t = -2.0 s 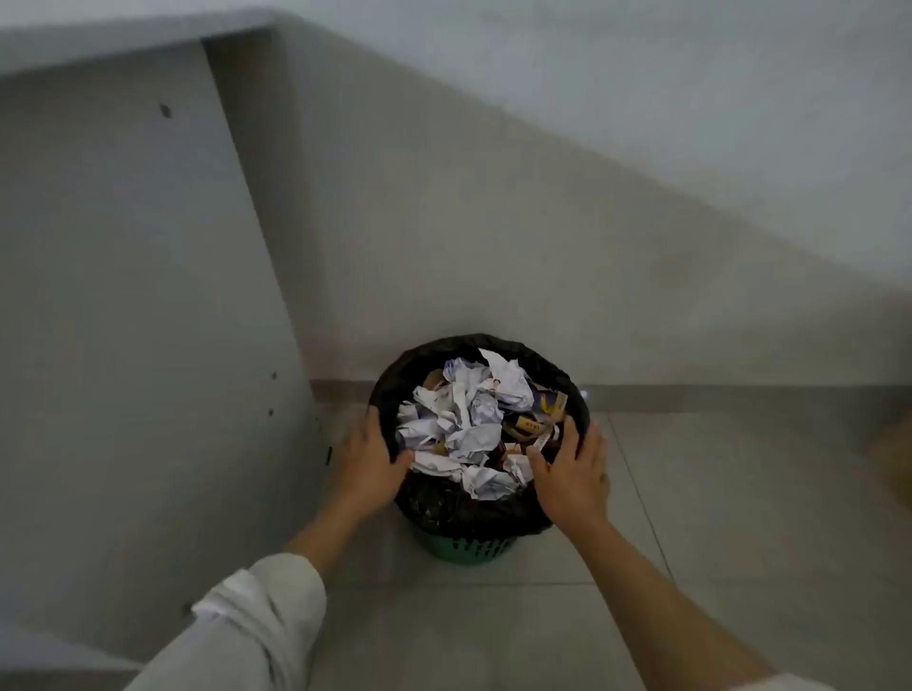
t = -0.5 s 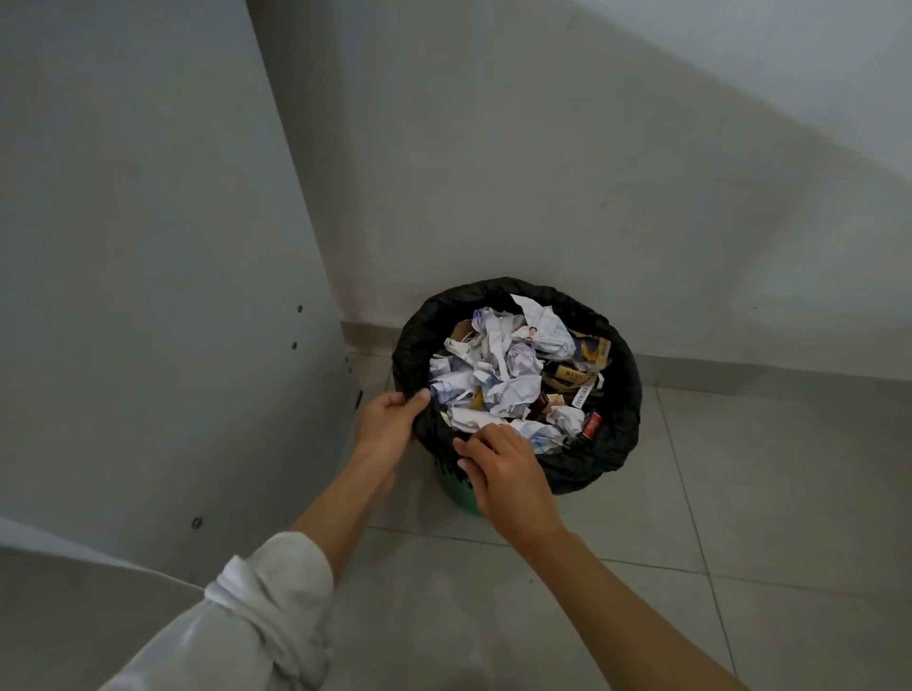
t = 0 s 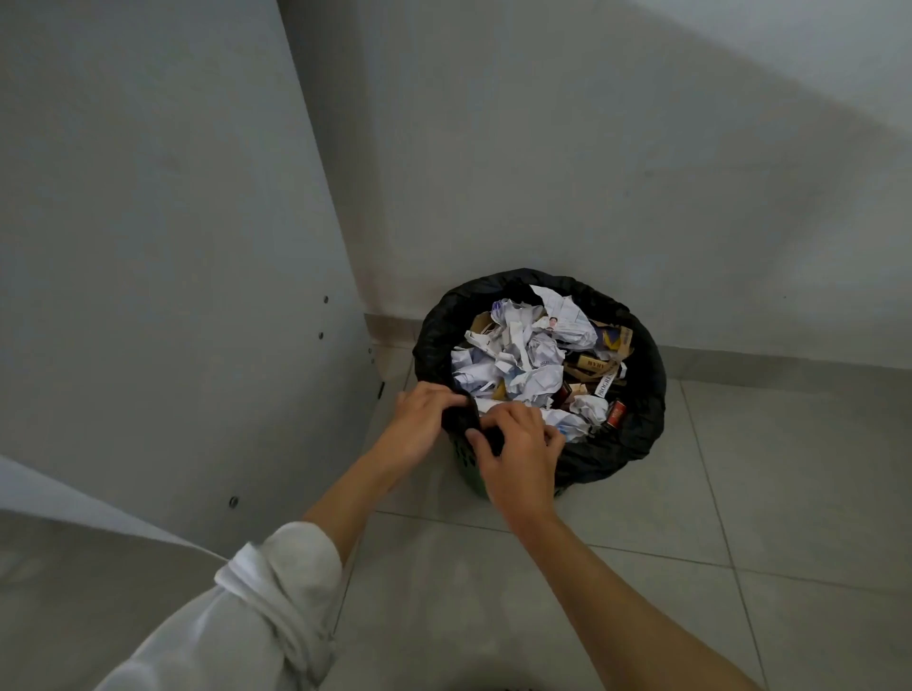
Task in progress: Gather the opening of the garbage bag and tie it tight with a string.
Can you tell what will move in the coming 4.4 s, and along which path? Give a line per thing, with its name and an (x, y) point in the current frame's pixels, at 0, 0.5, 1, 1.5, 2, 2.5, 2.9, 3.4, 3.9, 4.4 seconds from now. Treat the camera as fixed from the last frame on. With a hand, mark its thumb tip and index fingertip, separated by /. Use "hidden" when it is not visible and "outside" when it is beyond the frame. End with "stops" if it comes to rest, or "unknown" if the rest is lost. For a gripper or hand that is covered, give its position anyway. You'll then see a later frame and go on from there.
black garbage bag with red drawstring: (539, 373) (548, 382) (549, 390) (560, 387) (560, 396) (562, 387) (559, 387) (573, 386) (540, 416) (523, 414)
left hand: (441, 390)/(468, 396) (470, 418)/(479, 423) (489, 426)/(462, 424) (493, 413)/(466, 417) (479, 405)/(459, 412) (476, 403)/(456, 409) (469, 401)/(452, 405) (475, 402)/(454, 407) (415, 383)/(405, 394) (410, 374)/(426, 379)
right hand: (467, 433)/(480, 428) (505, 441)/(508, 452) (580, 487)/(585, 487) (607, 429)/(613, 448) (627, 484)/(618, 520) (624, 475)/(620, 466) (658, 459)/(618, 451) (686, 395)/(698, 386) (577, 396)/(594, 404) (605, 374)/(627, 366)

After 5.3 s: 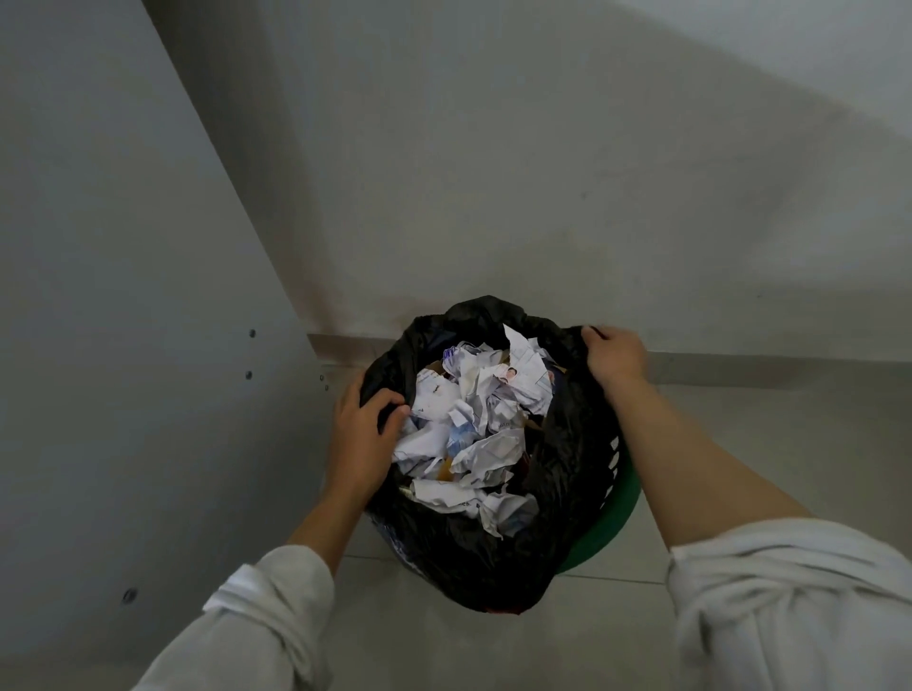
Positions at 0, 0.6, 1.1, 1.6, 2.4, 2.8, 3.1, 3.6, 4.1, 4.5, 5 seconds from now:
black garbage bag with red drawstring: (483, 450) (513, 473) (507, 485) (513, 483) (468, 498) (473, 507) (489, 498) (501, 498) (503, 496) (492, 478) (483, 472)
left hand: (402, 404)/(405, 406) (391, 399)/(393, 400) (416, 347)/(413, 340) (539, 372)/(526, 365) (450, 253)/(453, 269) (402, 317)/(394, 335) (287, 220)/(280, 245) (364, 436)/(361, 443) (451, 561)/(450, 539) (431, 352)/(421, 368) (395, 351)/(393, 352)
right hand: (583, 323)/(581, 334) (527, 409)/(544, 371) (561, 382)/(582, 384) (572, 379)/(577, 343) (421, 301)/(417, 303) (430, 373)/(445, 395) (496, 353)/(511, 352) (526, 394)/(546, 423) (523, 406)/(526, 413) (496, 463)/(505, 473) (487, 434)/(496, 444)

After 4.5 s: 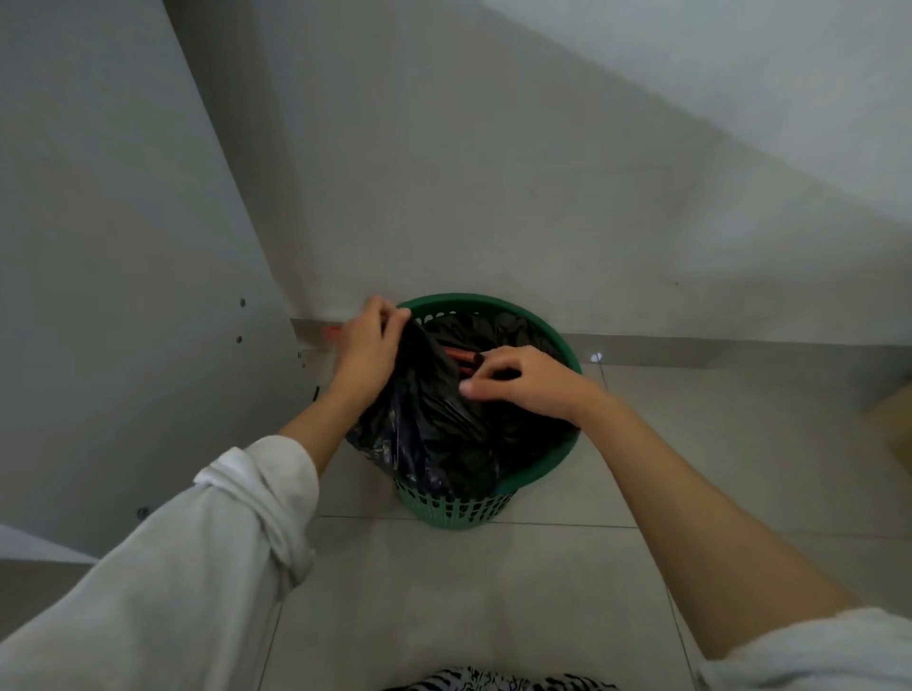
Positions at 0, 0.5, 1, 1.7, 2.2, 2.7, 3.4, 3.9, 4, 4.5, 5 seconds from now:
black garbage bag with red drawstring: (456, 405) (449, 402) (452, 399) (454, 397) (462, 398) (455, 395) (465, 395) (463, 389) (461, 392) (460, 395) (463, 386)
left hand: (406, 307)/(398, 322) (376, 307)/(375, 308) (460, 319)/(460, 319) (459, 280)/(473, 275) (555, 348)/(563, 356) (478, 350)/(473, 339) (508, 333)/(499, 332) (479, 329)/(471, 330) (480, 333)/(474, 329) (449, 298)/(469, 284) (463, 278)/(440, 300)
right hand: (459, 386)/(466, 398) (452, 370)/(460, 378) (483, 334)/(484, 324) (471, 305)/(467, 305) (570, 300)/(569, 307) (591, 314)/(591, 313) (532, 323)/(542, 354) (574, 337)/(575, 362) (576, 353)/(565, 343) (503, 332)/(506, 371) (539, 315)/(542, 341)

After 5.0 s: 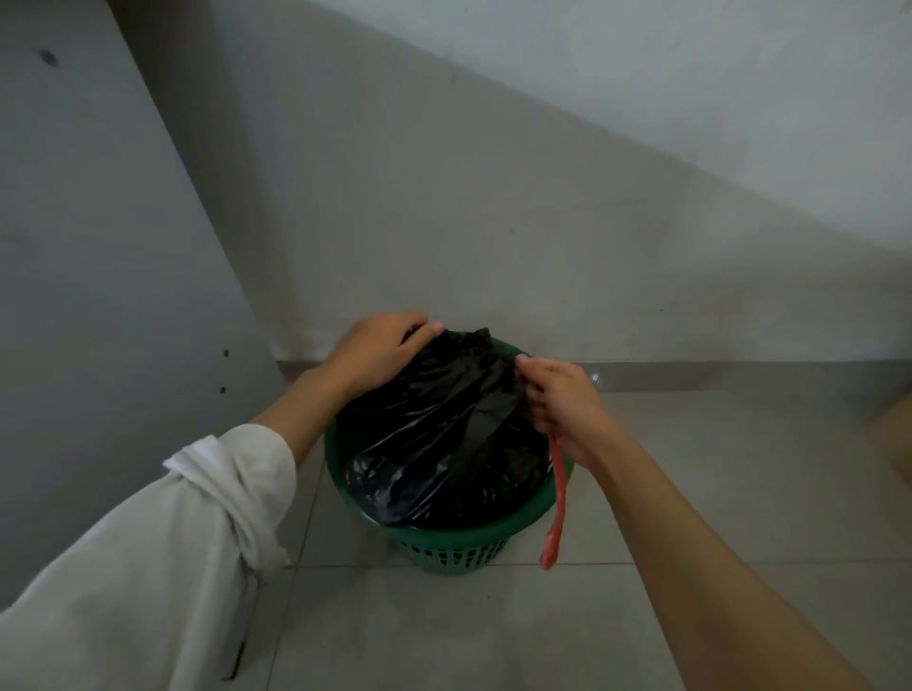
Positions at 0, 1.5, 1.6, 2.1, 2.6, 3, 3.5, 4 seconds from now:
black garbage bag with red drawstring: (443, 430) (450, 441) (449, 442) (455, 449) (457, 438) (454, 453) (447, 468) (448, 469)
left hand: (439, 321)/(418, 343) (432, 360)/(427, 330) (449, 392)/(448, 364) (480, 403)/(472, 374) (443, 355)/(441, 365) (453, 365)/(464, 377) (440, 390)/(434, 377) (444, 429)/(447, 418)
right hand: (516, 355)/(520, 381) (443, 396)/(446, 378) (450, 388)/(451, 365) (475, 390)/(493, 372) (493, 351)/(506, 335) (460, 412)/(474, 362) (459, 407)/(456, 402) (459, 408)/(464, 406)

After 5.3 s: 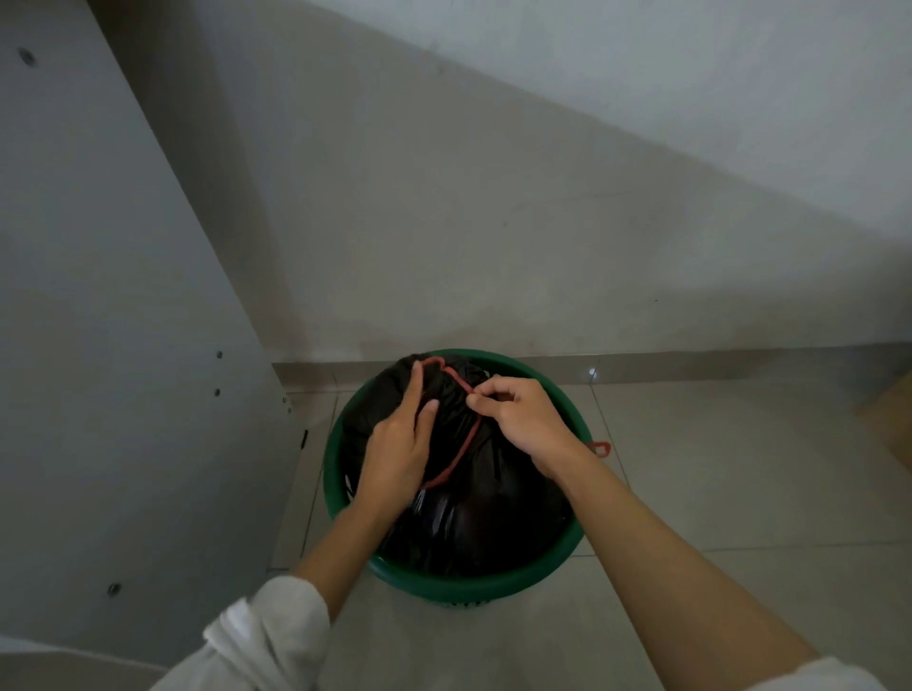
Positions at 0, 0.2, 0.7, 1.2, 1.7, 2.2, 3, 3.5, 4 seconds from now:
black garbage bag with red drawstring: (456, 467) (460, 471) (465, 473) (464, 471) (465, 472) (464, 474) (463, 477) (467, 474) (473, 478)
left hand: (434, 399)/(417, 355) (440, 409)/(455, 416) (461, 412)/(461, 409) (459, 433)/(460, 422) (472, 407)/(451, 408) (455, 406)/(449, 400) (447, 410)/(453, 396) (417, 398)/(448, 371) (490, 400)/(459, 408)
right hand: (465, 396)/(462, 402) (467, 394)/(463, 398) (470, 392)/(469, 397) (471, 379)/(461, 391) (470, 395)/(466, 401) (467, 412)/(460, 406) (468, 417)/(464, 426) (516, 408)/(511, 420) (513, 381)/(511, 390)

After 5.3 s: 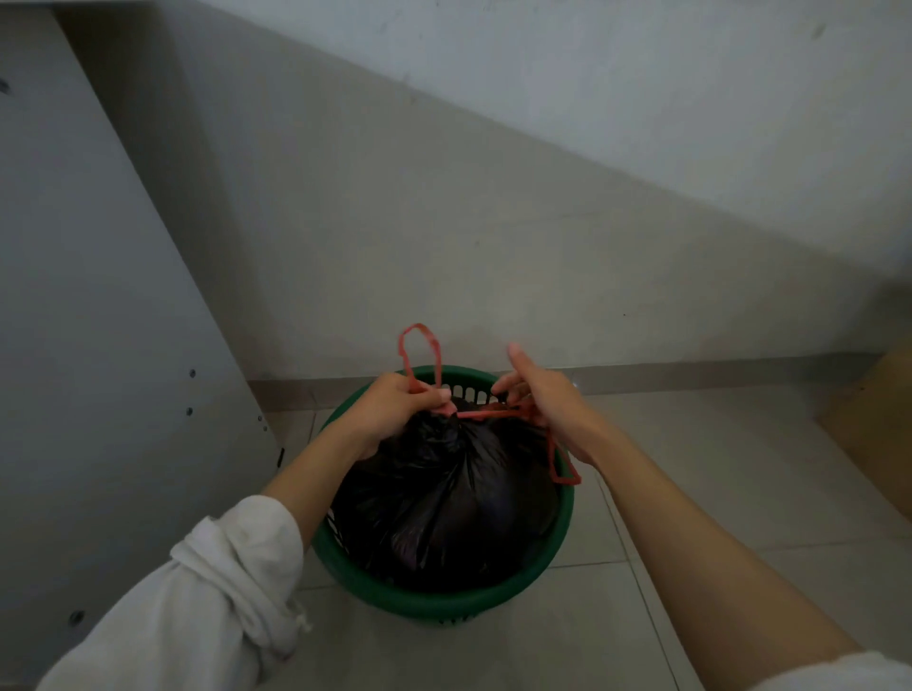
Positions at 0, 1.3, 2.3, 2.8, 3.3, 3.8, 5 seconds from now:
left hand: (450, 393)/(453, 409) (420, 413)/(424, 413) (469, 400)/(463, 399) (459, 407)/(457, 411) (446, 389)/(457, 384) (483, 411)/(495, 420) (436, 381)/(440, 378)
right hand: (503, 346)/(489, 396) (453, 400)/(453, 417) (464, 416)/(455, 411) (468, 422)/(471, 431) (444, 410)/(445, 419) (456, 385)/(460, 381) (445, 395)/(446, 399)

